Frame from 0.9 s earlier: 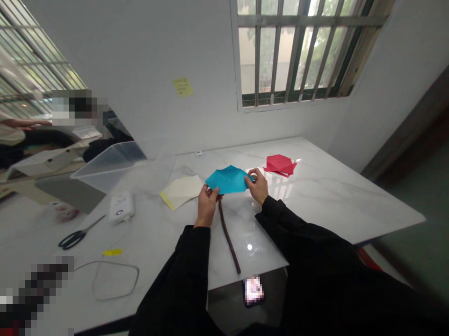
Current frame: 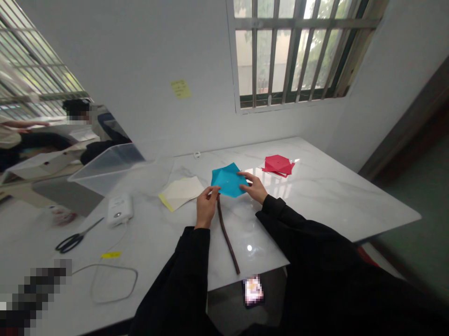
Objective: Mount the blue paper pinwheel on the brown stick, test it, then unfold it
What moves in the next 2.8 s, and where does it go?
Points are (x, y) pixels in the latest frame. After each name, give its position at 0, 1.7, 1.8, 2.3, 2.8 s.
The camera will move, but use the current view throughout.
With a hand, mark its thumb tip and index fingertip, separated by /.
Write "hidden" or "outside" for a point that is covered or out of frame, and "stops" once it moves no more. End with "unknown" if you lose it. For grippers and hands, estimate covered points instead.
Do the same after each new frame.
blue paper sheet: (229, 180) (181, 190) stops
left hand: (219, 187)/(221, 189) (193, 192)/(191, 183) (198, 195)/(193, 186) (245, 196)/(243, 195) (251, 200)/(245, 200)
right hand: (241, 186)/(237, 175) (235, 192)/(232, 185) (235, 192)/(232, 186) (233, 197)/(237, 199) (236, 199)/(238, 201)

